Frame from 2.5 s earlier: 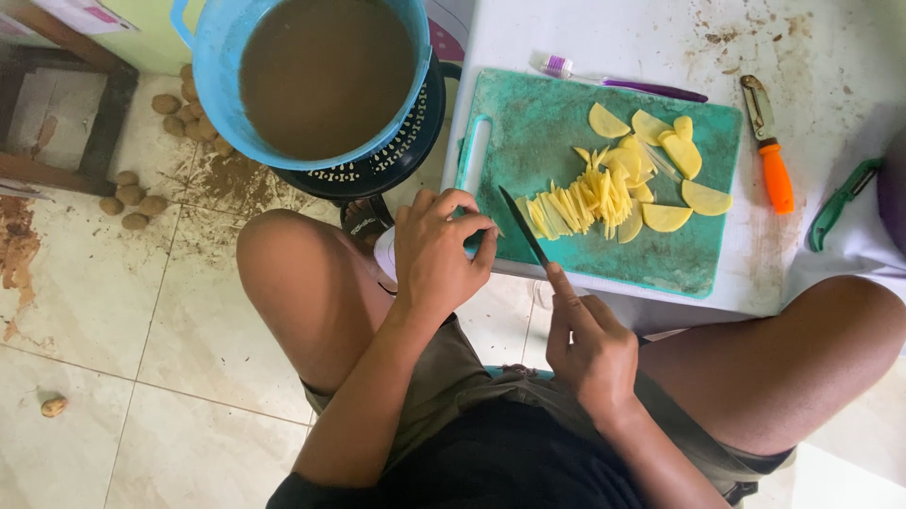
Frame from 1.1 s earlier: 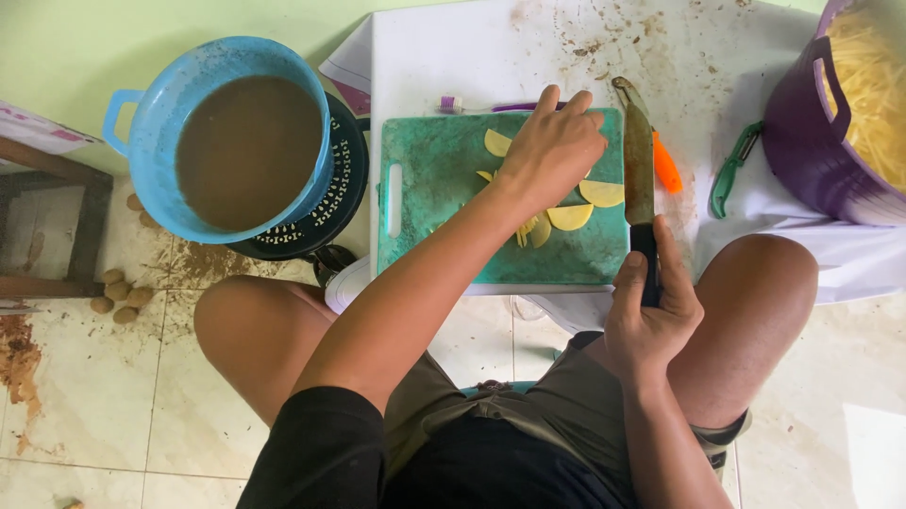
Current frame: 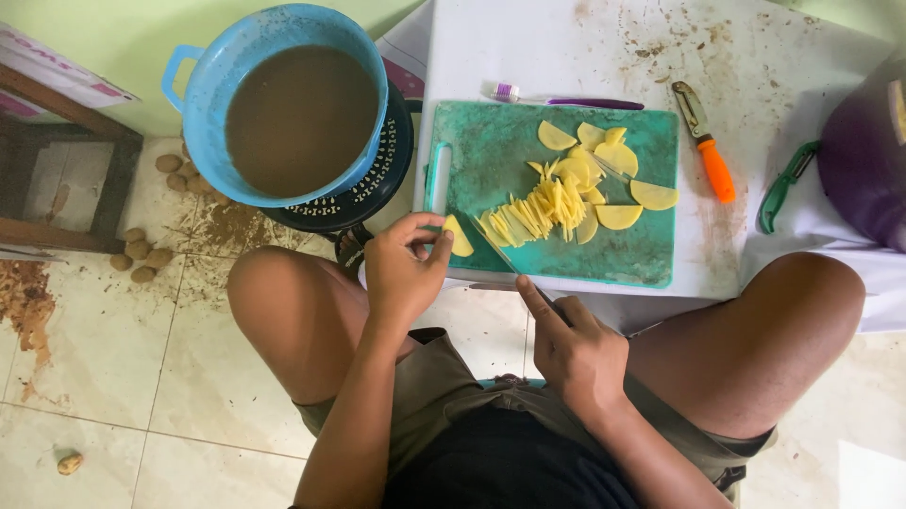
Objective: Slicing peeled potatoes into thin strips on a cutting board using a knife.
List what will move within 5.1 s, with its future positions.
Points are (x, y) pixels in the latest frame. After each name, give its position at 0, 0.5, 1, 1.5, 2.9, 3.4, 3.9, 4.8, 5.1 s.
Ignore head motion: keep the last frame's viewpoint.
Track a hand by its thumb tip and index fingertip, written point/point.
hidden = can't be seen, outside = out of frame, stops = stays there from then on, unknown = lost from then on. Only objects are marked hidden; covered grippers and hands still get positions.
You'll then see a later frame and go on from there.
black-handled kitchen knife: (510, 266) (554, 238) (527, 252) (519, 257) (511, 252) (511, 251) (519, 239) (506, 246) (518, 244)
half-moon potato slice: (457, 236) (479, 236) (492, 229) (502, 237) stops
pile of potato strips: (538, 212) (571, 195) (578, 191) stops
left hand: (446, 241)/(446, 228) (469, 233)/(472, 228) (489, 248)/(491, 239) (490, 240)/(495, 232) (487, 241)/(491, 231) (487, 237)/(490, 237) stops
right hand: (551, 307)/(514, 282) (595, 287)/(568, 253) (558, 305)/(544, 266) (555, 307)/(529, 268) (547, 308)/(516, 265) (544, 305)/(519, 265) (551, 297)/(529, 255) (539, 300)/(511, 259) (551, 300)/(526, 259)

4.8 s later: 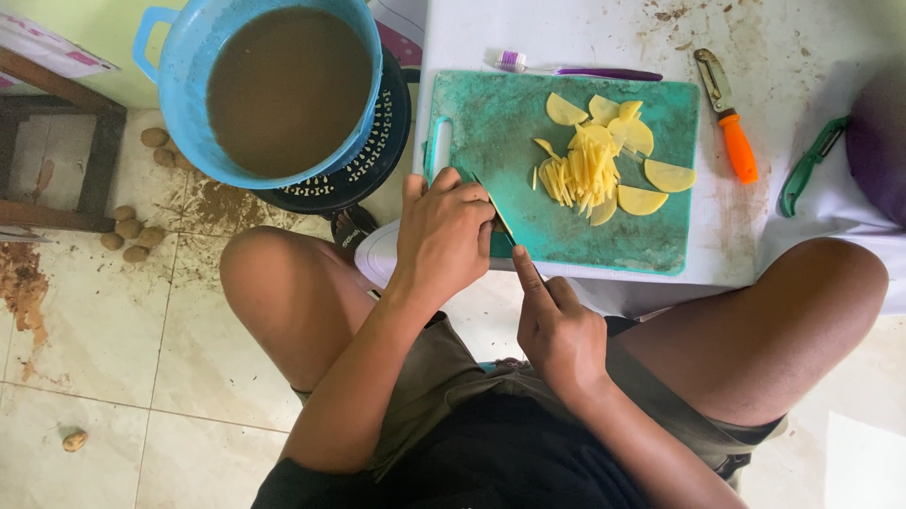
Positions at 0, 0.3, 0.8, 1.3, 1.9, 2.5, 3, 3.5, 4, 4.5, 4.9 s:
black-handled kitchen knife: (507, 232) (520, 229) (503, 228) (508, 238) (529, 224) (568, 216) (575, 226) (716, 207) (761, 206) (575, 245) (561, 236)
half-moon potato slice: (641, 201) (641, 201) (641, 201) (641, 201) (641, 201) (641, 201) (641, 201) (641, 201) (659, 203) (454, 226) (460, 228)
left hand: (485, 222)/(489, 223) (486, 223)/(489, 226) (482, 222)/(486, 223) (483, 223)/(483, 223) (477, 219)/(481, 220) (548, 219)/(547, 206) (534, 242)/(565, 208) (591, 197)/(623, 180) (640, 197)/(656, 194) (437, 217)/(468, 189) (444, 215)/(475, 175)
right hand: (542, 288)/(512, 245) (554, 288)/(528, 246) (536, 281)/(506, 241) (545, 293)/(517, 252) (563, 280)/(540, 242) (598, 260)/(576, 235) (600, 263)/(576, 240) (711, 269)/(735, 230) (749, 264)/(776, 229) (594, 281)/(595, 247) (592, 271)/(581, 236)

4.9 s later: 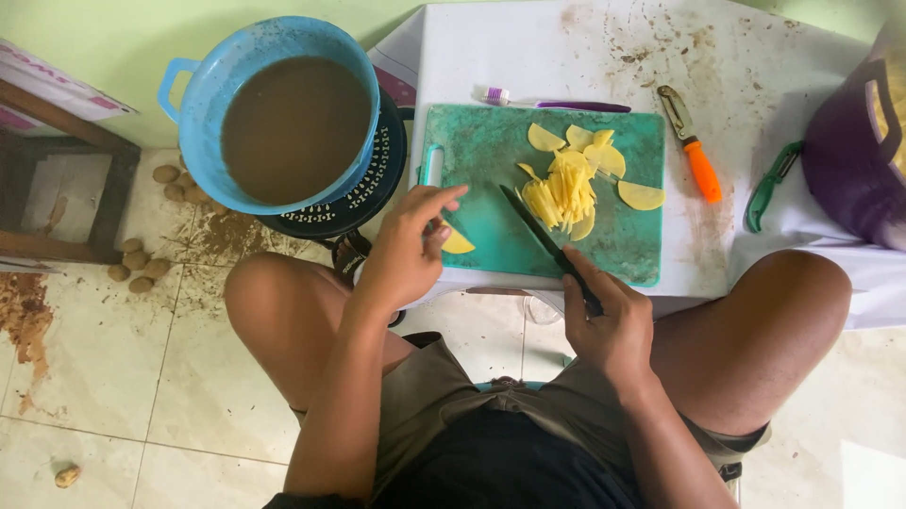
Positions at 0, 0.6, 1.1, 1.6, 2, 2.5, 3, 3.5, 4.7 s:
black-handled kitchen knife: (549, 246) (513, 255) (511, 259) (507, 256) (503, 248) (520, 247) (508, 256) (512, 244) (514, 243)
half-moon potato slice: (456, 240) (491, 238) stops
left hand: (441, 228)/(469, 191) (483, 231)/(491, 232) (475, 231)/(486, 231) (476, 230)/(486, 231) (477, 229)/(488, 232) (476, 228)/(484, 233) (476, 231)/(486, 231) (474, 226)/(484, 230) (469, 236)/(483, 236)
right hand: (579, 278)/(567, 245) (545, 299)/(526, 268) (546, 303)/(518, 270) (544, 304)/(516, 268) (540, 297)/(510, 262) (555, 297)/(531, 262) (544, 303)/(514, 267) (550, 297)/(524, 261) (551, 296)/(527, 261)

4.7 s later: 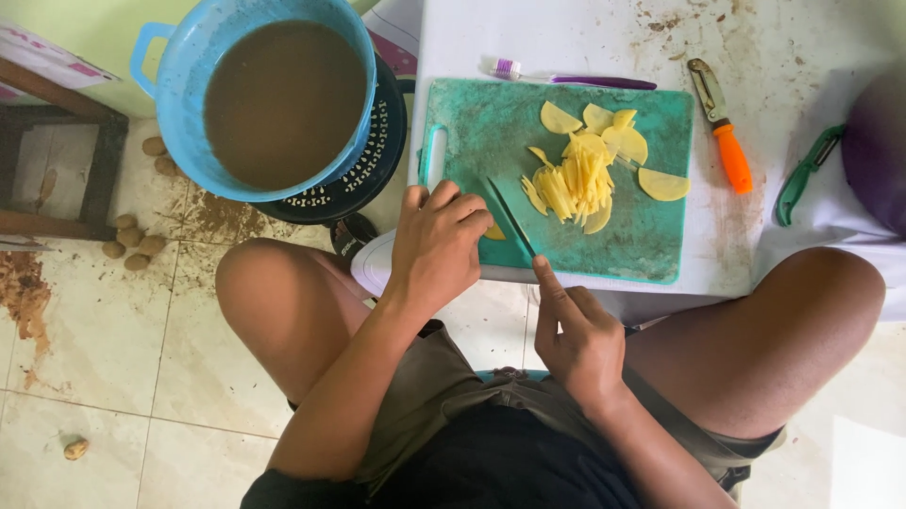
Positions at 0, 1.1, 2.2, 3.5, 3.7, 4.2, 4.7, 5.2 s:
black-handled kitchen knife: (521, 236) (512, 240) (510, 241) (508, 240) (502, 228) (509, 237) (568, 225) (585, 215)
left hand: (473, 227)/(487, 226) (473, 226)/(487, 223) (478, 225)/(486, 228) (478, 224)/(483, 227) (475, 225)/(485, 227) (473, 222)/(481, 226) (552, 242)/(556, 212) (574, 239)/(567, 202)
right hand: (560, 292)/(536, 256) (550, 293)/(524, 258) (549, 293)/(521, 257) (544, 291)/(514, 254) (538, 276)/(509, 242) (547, 288)/(521, 255) (588, 264)/(581, 231) (608, 265)/(599, 235)

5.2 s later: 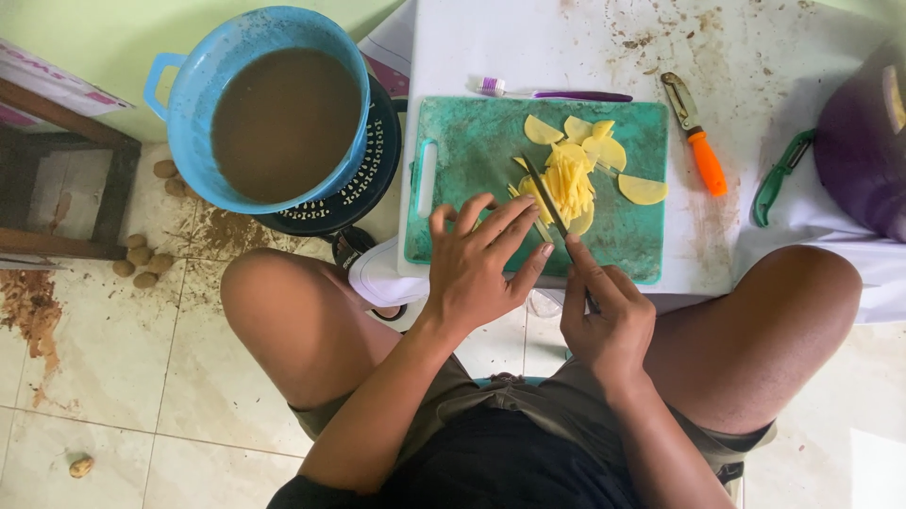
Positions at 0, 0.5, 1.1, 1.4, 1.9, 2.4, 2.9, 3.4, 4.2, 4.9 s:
black-handled kitchen knife: (558, 222) (562, 228) (565, 245) (534, 261) (524, 248) (504, 263) (503, 265) (499, 252) (483, 251) (485, 256)
left hand: (547, 243)/(540, 210) (538, 242)/(545, 220) (548, 249)/(560, 228) (444, 213)/(467, 180) (449, 238)/(457, 228) (451, 243)/(453, 230) (448, 242)/(452, 230) (461, 235)/(467, 239) stops
right hand: (583, 268)/(571, 240) (593, 270)/(559, 247) (585, 270)/(559, 248) (554, 300)/(550, 265) (554, 294)/(538, 262) (541, 314)/(526, 277) (541, 314)/(528, 278) (537, 300)/(511, 266) (523, 298)/(488, 265) (525, 303)/(492, 268)

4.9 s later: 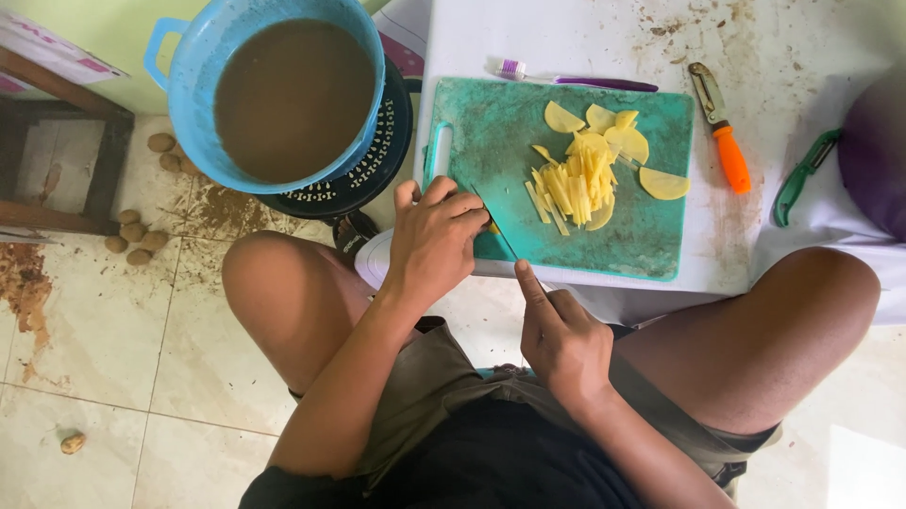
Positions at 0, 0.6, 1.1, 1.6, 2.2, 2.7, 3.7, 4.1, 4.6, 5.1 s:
black-handled kitchen knife: (507, 246) (513, 245) (506, 239) (505, 245) (508, 245) (510, 238) (575, 216) (584, 229) (597, 270) (774, 220)
pile of potato strips: (575, 182) (575, 182) (575, 182) (575, 182) (575, 182) (575, 182) (575, 182) (597, 178) (643, 188) (643, 188)
left hand: (474, 220)/(486, 225) (474, 222)/(485, 226) (473, 221)/(486, 227) (472, 222)/(482, 228) (477, 221)/(485, 226) (472, 220)/(478, 224) (521, 236)/(524, 204) (572, 251)/(567, 205) (610, 230)/(589, 185) (644, 208)/(688, 189)
right hand: (545, 296)/(515, 259) (551, 298)/(523, 263) (543, 287)/(514, 252) (543, 296)/(513, 259) (546, 298)/(517, 262) (548, 291)/(521, 257) (600, 264)/(591, 235) (610, 268)/(584, 247) (596, 275)/(593, 250) (769, 281)/(775, 251)

